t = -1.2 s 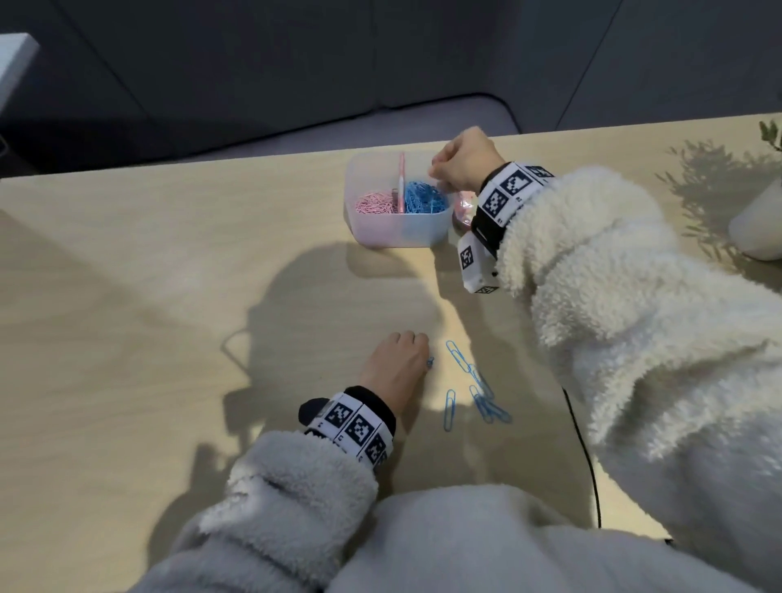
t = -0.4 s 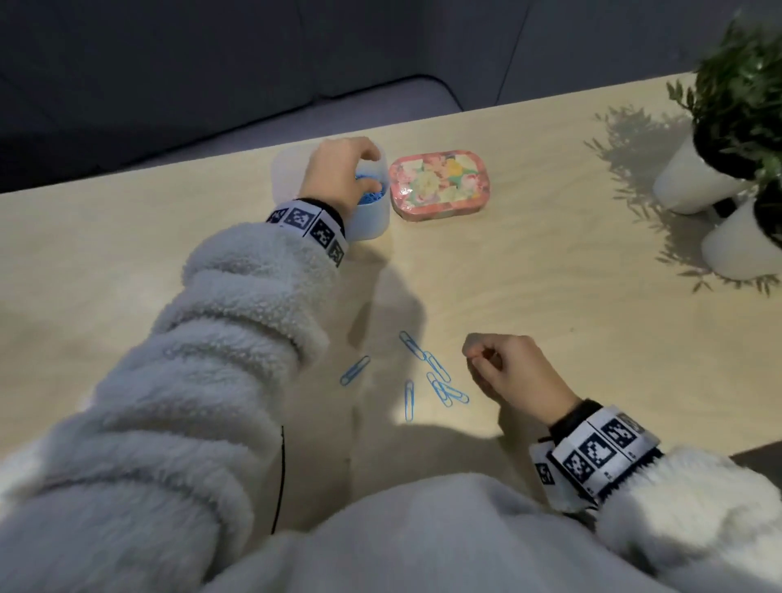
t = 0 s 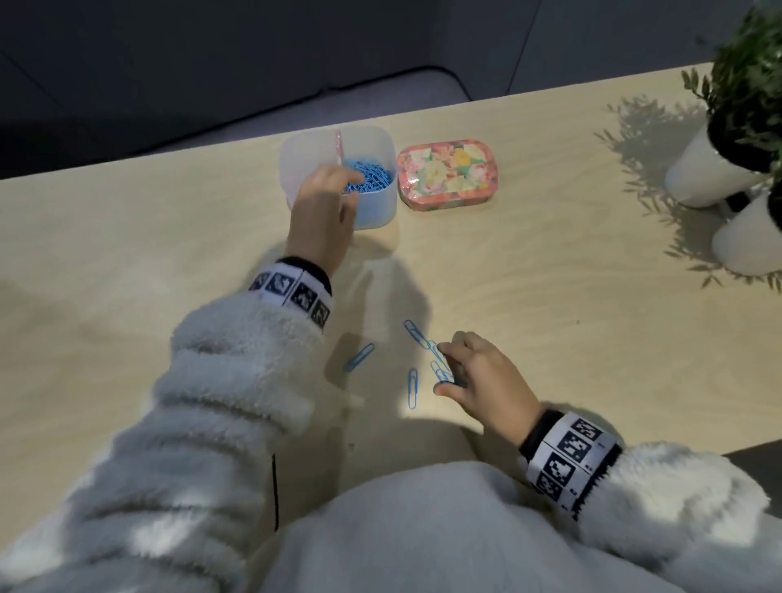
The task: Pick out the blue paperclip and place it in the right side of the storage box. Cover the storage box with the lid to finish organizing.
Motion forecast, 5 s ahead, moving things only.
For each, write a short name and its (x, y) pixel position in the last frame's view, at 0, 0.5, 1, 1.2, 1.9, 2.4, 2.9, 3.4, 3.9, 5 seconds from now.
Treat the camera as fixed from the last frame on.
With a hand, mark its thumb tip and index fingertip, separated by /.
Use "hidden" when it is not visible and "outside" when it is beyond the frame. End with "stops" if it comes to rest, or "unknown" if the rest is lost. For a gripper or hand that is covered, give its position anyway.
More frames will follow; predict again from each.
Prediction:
translucent divided storage box: (340, 178) (340, 178) (340, 178) (340, 178) (340, 178) (341, 184) (352, 240) (350, 246) (358, 258) (358, 258)
pink floral lid: (447, 174) (447, 174) (447, 174) (447, 174) (447, 174) (447, 174) (447, 174) (436, 174) (443, 177) (473, 136)
blue paperclip: (413, 389) (413, 389) (412, 390) (396, 362) hidden hidden hidden hidden hidden hidden
bunch of blue paperclips: (442, 367) (431, 372) (448, 312) (433, 320) (433, 291) (408, 171) hidden hidden hidden hidden
left hand: (348, 197)/(358, 187) (375, 357)/(363, 354) (404, 361)/(391, 357) (391, 359)/(383, 353) (370, 164)/(373, 160) (303, 193)/(283, 173) (326, 262)/(293, 236) (326, 276)/(302, 244) (305, 243)/(299, 236) (367, 223)/(358, 224)
right hand: (435, 392)/(436, 357) (454, 373)/(440, 372) (455, 318)/(448, 326) (409, 325)/(432, 334) (428, 293)/(443, 307) (406, 181)/(420, 206) (384, 161)/(380, 172) (434, 190)/(489, 180) (452, 185)/(484, 156) (485, 148)/(528, 99)

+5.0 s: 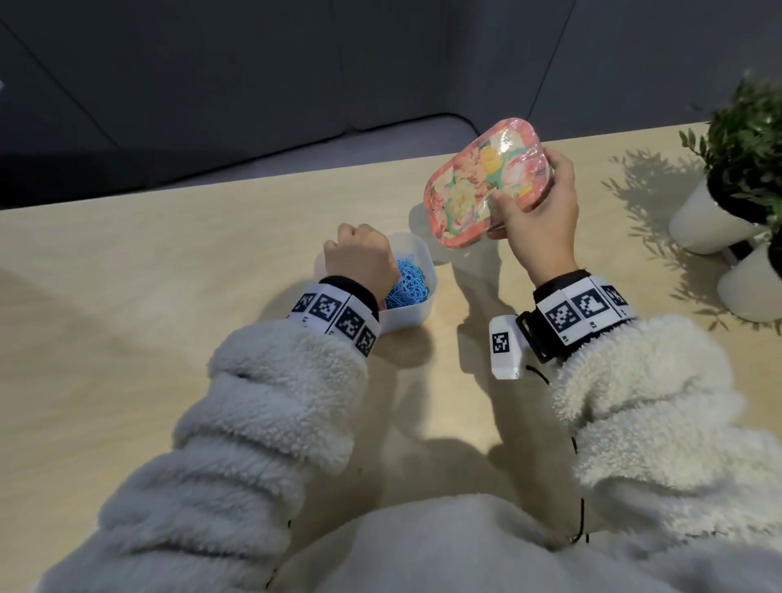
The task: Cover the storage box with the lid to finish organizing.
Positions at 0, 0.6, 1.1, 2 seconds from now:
pink floral lid: (486, 183) (471, 188) (484, 195) (382, 256)
left hand: (386, 256)/(377, 256) (344, 262)/(340, 265) (374, 237)/(380, 246) (330, 242)/(343, 257)
right hand: (498, 194)/(538, 153) (482, 199)/(521, 158) (496, 205)/(535, 162) (401, 244)/(430, 226)

